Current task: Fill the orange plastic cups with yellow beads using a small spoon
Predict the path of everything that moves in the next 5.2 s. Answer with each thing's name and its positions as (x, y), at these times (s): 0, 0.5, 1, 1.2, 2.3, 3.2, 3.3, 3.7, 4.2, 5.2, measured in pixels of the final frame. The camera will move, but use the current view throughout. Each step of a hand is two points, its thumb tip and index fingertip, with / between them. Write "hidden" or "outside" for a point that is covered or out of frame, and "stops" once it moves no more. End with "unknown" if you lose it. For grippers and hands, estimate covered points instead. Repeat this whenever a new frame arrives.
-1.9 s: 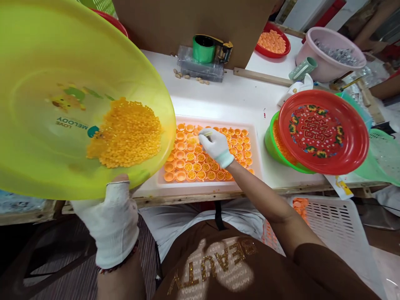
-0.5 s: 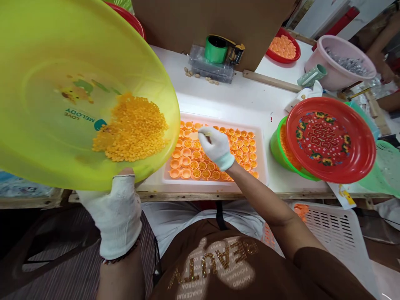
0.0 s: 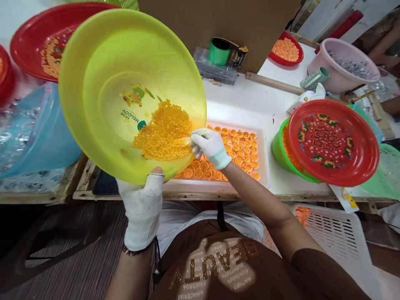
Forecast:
yellow-green plastic basin of yellow beads: (132, 97) (101, 104) (123, 95) (133, 97) (140, 97) (108, 107) (112, 100) (120, 98) (99, 110) (98, 107)
small translucent plastic spoon: (189, 139) (204, 143) (197, 135) (190, 140) (189, 144) (202, 153) (199, 140) (189, 141) (197, 158) (198, 145)
left hand: (162, 167)/(135, 153) (141, 167)/(112, 153) (161, 170)/(128, 152) (163, 170)/(133, 152) (167, 169)/(138, 151) (149, 168)/(120, 156) (155, 168)/(128, 156) (158, 169)/(137, 159) (139, 168)/(112, 163) (146, 170)/(115, 160)
right hand: (191, 138)/(190, 137) (205, 144)/(203, 145) (199, 134)/(197, 134) (193, 139)/(191, 138) (191, 143)/(190, 141) (204, 154)/(199, 157) (202, 139)/(198, 142) (191, 139)/(191, 139) (197, 160)/(195, 163) (202, 142)/(201, 143)

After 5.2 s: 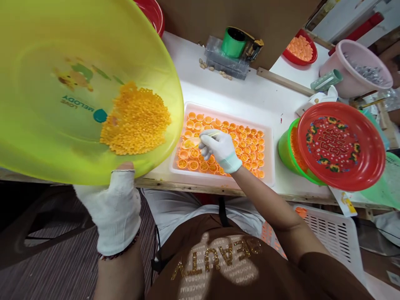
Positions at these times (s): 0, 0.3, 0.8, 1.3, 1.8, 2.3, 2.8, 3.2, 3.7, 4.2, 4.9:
yellow-green plastic basin of yellow beads: (82, 90) (84, 89) (124, 80) (79, 92) (97, 82) (86, 85) (85, 88) (120, 75) (84, 74) (81, 75) (75, 77)
small translucent plastic spoon: (196, 141) (193, 149) (184, 135) (197, 137) (190, 131) (197, 127) (198, 126) (183, 128) (205, 121) (205, 114) (199, 120)
left hand: (136, 164)/(103, 150) (135, 161)/(104, 149) (156, 163)/(135, 150) (130, 160)/(92, 149) (149, 160)/(122, 149) (141, 159)/(113, 151) (136, 163)/(106, 150) (156, 157)/(130, 143) (142, 154)/(110, 140) unknown
right hand: (200, 138)/(199, 138) (193, 149)/(189, 151) (186, 134)/(185, 132) (201, 134)/(199, 134) (193, 128)/(190, 129) (201, 124)/(200, 125) (201, 127)/(196, 129) (187, 127)/(184, 127) (209, 119)/(207, 120) (204, 116)/(201, 117) (200, 118)/(200, 119)

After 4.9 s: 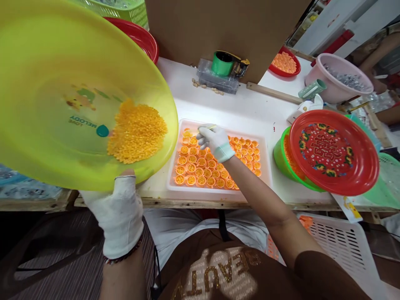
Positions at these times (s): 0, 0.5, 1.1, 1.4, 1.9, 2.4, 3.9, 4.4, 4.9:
yellow-green plastic basin of yellow beads: (81, 98) (84, 95) (104, 91) (94, 97) (135, 96) (87, 101) hidden (118, 90) (137, 97)
small translucent plastic spoon: (196, 132) (194, 126) (198, 134) (209, 137) (188, 139) (200, 131) (220, 136) (207, 131) (202, 135)
left hand: (137, 169)/(102, 157) (141, 169)/(110, 156) (150, 166)/(123, 150) (139, 165)/(107, 151) (158, 166)/(135, 151) (130, 167)/(89, 155) unknown
right hand: (197, 129)/(197, 131) (194, 127)/(191, 127) (204, 133)/(203, 134) (210, 138)/(207, 139) (191, 137)/(189, 136) (202, 130)/(200, 131) (222, 134)/(220, 135) (212, 130)/(208, 130) (207, 131)/(207, 133)

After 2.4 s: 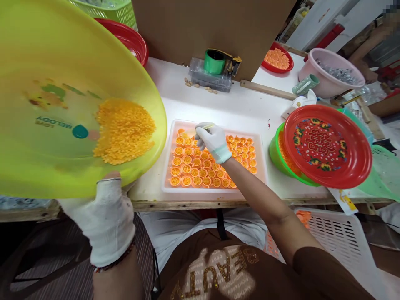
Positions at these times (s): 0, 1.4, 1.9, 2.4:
yellow-green plastic basin of yellow beads: (72, 103) hidden (105, 91) (127, 97)
small translucent plastic spoon: (194, 131) (216, 135) (202, 130) (197, 134)
right hand: (196, 130)/(195, 130) (217, 133)/(215, 133) (206, 129)/(202, 129) (202, 130)/(202, 132)

